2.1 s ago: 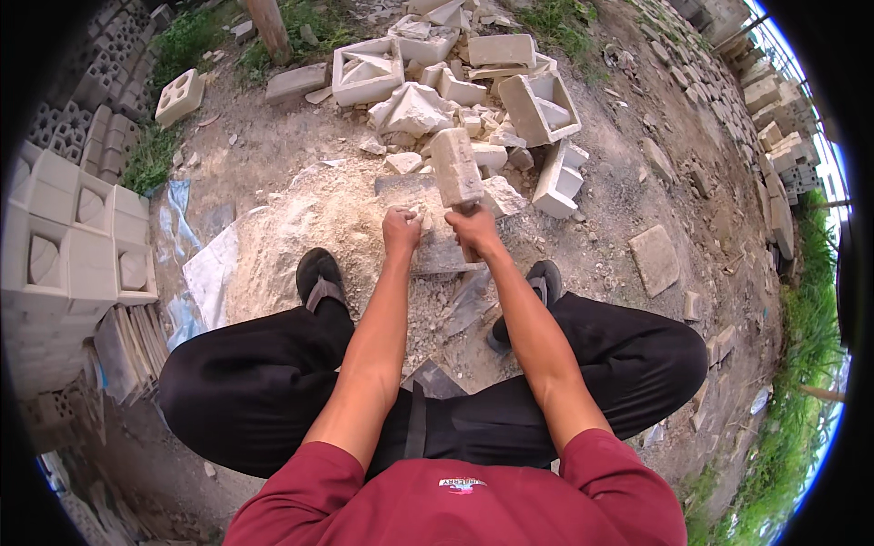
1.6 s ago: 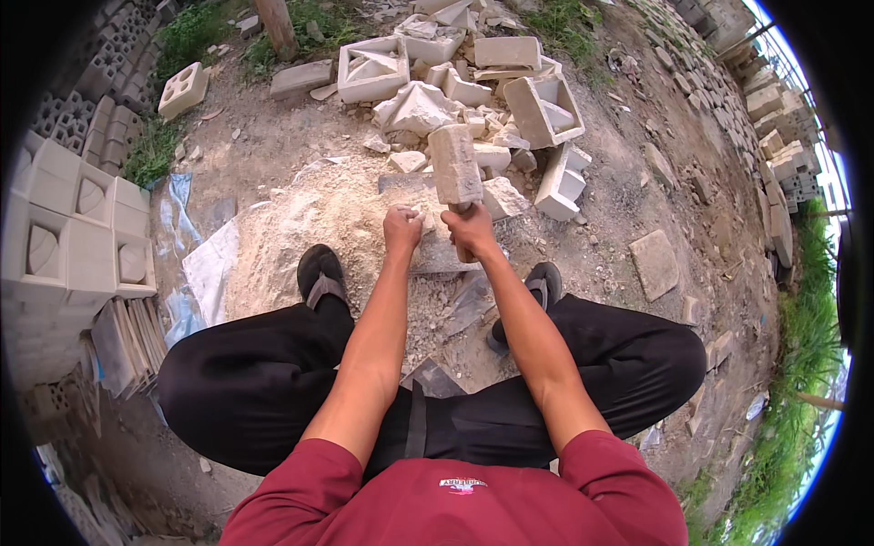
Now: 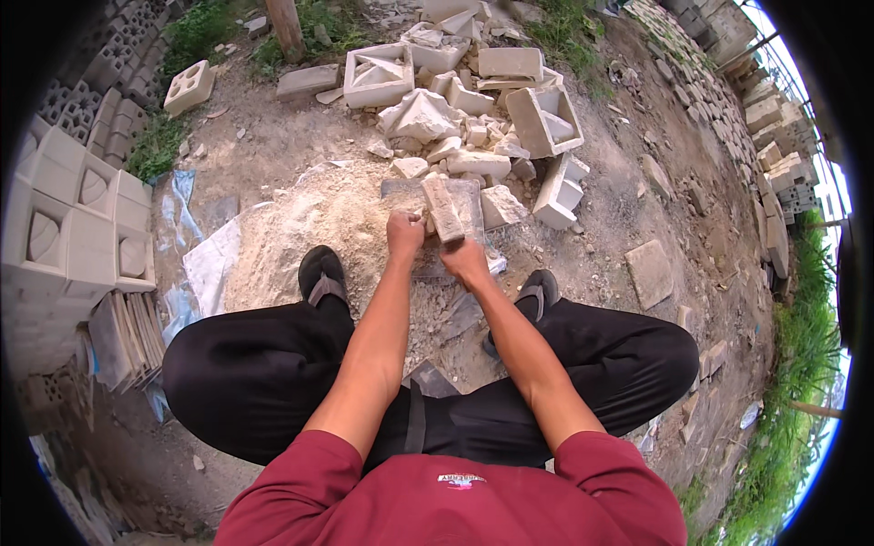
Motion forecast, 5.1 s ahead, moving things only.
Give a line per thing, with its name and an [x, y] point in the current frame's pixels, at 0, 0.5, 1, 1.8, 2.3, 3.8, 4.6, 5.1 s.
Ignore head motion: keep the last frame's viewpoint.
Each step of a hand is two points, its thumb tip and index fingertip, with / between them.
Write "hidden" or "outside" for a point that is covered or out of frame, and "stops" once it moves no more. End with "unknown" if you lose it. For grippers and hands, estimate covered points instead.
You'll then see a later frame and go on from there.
wooden block mallet: [444, 213] [444, 212] [447, 212] [464, 194] [447, 211] [448, 209] [456, 206] [450, 211]

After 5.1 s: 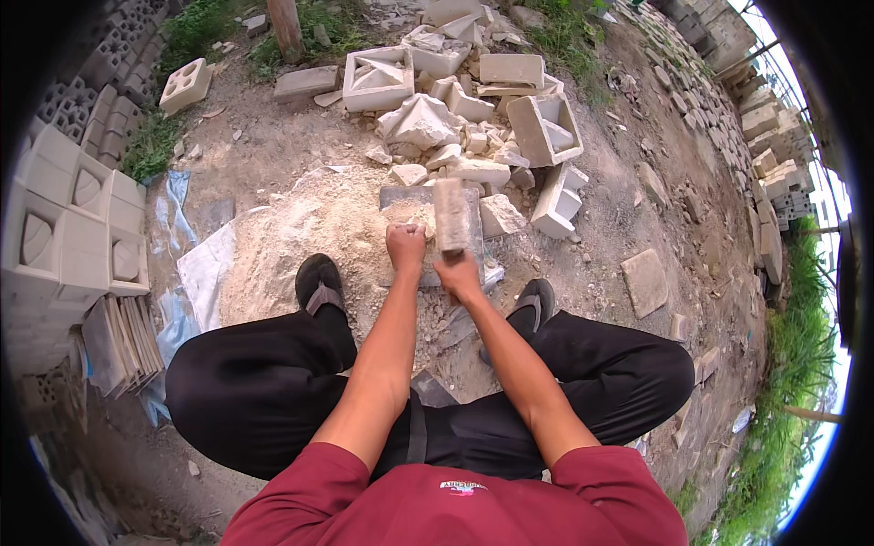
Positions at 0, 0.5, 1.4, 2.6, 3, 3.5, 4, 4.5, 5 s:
wooden block mallet: [449, 220] [447, 224] [452, 216] [439, 191] [444, 202] [451, 193] [439, 185] [444, 185] [441, 218]
left hand: [422, 226]/[415, 227] [422, 224]/[413, 227] [420, 225]/[415, 230] [410, 226]/[406, 233] [411, 226]/[409, 232] [409, 226]/[408, 232] [405, 227]/[402, 229] [408, 226]/[407, 230] [418, 228]/[403, 215]
right hand: [438, 254]/[445, 257] [438, 258]/[445, 258] [437, 249]/[443, 252] [430, 243]/[435, 245] [435, 246]/[439, 252] [434, 243]/[440, 248] [429, 238]/[434, 245] [430, 239]/[437, 243] [435, 259]/[437, 259]

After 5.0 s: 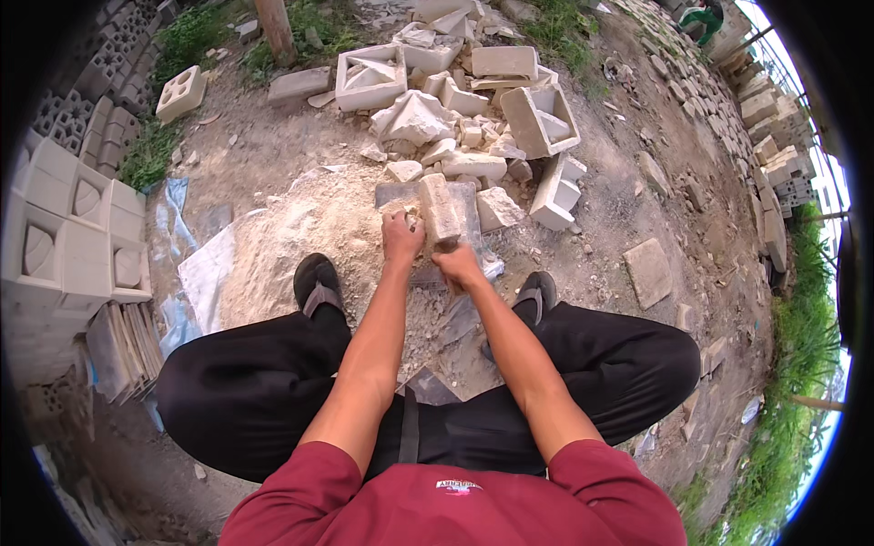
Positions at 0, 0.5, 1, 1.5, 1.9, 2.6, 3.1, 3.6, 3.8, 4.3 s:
wooden block mallet: [440, 212] [436, 206] [462, 205] [456, 181] [447, 190] [455, 206] [441, 210] [440, 194] [468, 201] [465, 181]
small pale concrete chunk: [411, 217] [370, 222] stops
left hand: [416, 223]/[401, 210] [380, 218]/[368, 206] [418, 248]/[413, 240] [417, 236]/[414, 222] [401, 221]/[400, 205] [418, 214]/[414, 204] [404, 209]/[399, 200] [365, 183]/[358, 182] [399, 202]/[393, 200] [409, 215]/[400, 212]
right hand: [434, 254]/[437, 254] [432, 249]/[438, 254] [453, 249]/[459, 255] [439, 228]/[444, 237] [439, 234]/[445, 240] [447, 243]/[454, 247] [436, 252]/[446, 257] [439, 243]/[446, 251] [457, 244]/[464, 254] [448, 230]/[451, 237]

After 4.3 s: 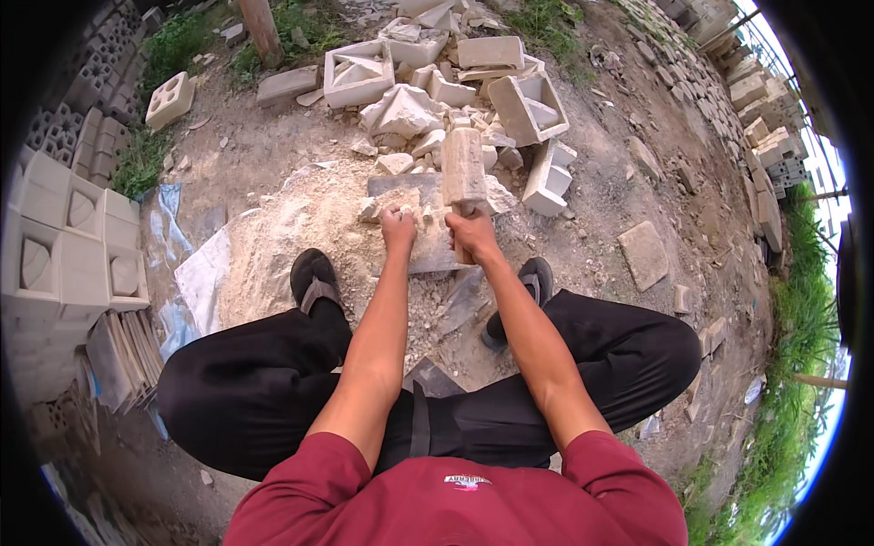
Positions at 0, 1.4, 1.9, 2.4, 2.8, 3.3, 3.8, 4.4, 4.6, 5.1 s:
wooden block mallet: [463, 172] [435, 185] [449, 175] [475, 188] [402, 216] [461, 204] [447, 200] [435, 200] [428, 180] [437, 187]
left hand: [408, 209]/[400, 206] [383, 197]/[374, 193] [387, 200]/[380, 197] [382, 196]/[374, 195] [338, 199]/[327, 202] [426, 212]/[422, 206] [419, 216]/[418, 209] [405, 203]/[421, 197] [389, 204]/[400, 199] [390, 197]/[405, 196]
right hand: [448, 220]/[451, 227] [429, 231]/[436, 238] [439, 223]/[443, 232] [462, 230]/[468, 239] [402, 259]/[411, 262] [457, 240]/[465, 248] [442, 239]/[455, 236] [439, 242]/[453, 235] [431, 228]/[447, 219] [436, 231]/[452, 226]

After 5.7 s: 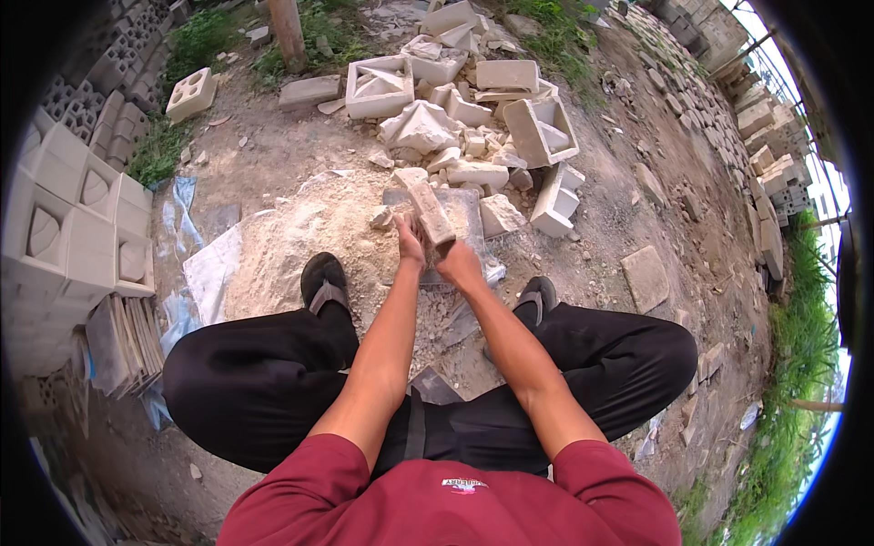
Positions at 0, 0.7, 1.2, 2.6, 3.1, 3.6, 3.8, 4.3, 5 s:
wooden block mallet: [432, 217] [445, 193] [440, 202] [426, 193] [438, 217] [469, 217] [465, 214] [459, 216] [456, 206]
small pale concrete chunk: [381, 217] [382, 210] [384, 213] [349, 201] [393, 199] [431, 229] [430, 231] [438, 226] [425, 224]
left hand: [394, 212]/[413, 208] [387, 208]/[376, 200] [392, 216]/[385, 210] [335, 194]/[338, 195] [387, 195]/[385, 195] [431, 235]/[426, 222] [425, 224]/[416, 208] [436, 223]/[427, 220] [433, 225]/[422, 224]
right hand: [445, 256]/[458, 248] [442, 239]/[457, 232] [448, 246]/[463, 238] [435, 240]/[444, 236] [445, 258]/[459, 256] [454, 254]/[457, 261] [453, 253]/[457, 260] [454, 258]/[462, 263] [453, 246]/[464, 249]

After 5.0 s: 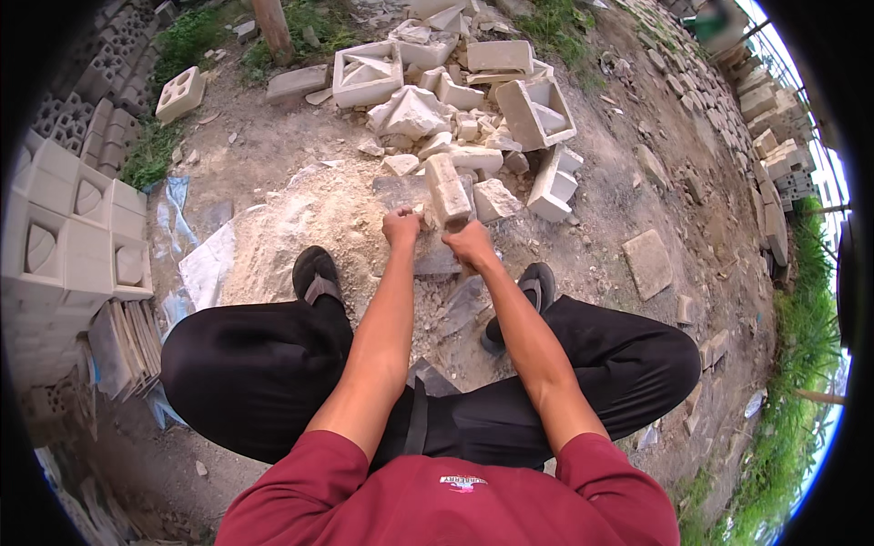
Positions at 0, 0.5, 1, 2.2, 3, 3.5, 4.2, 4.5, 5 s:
wooden block mallet: [447, 192] [446, 181] [450, 171] [449, 201] [446, 198] [445, 200] [442, 182] [449, 183] [451, 177]

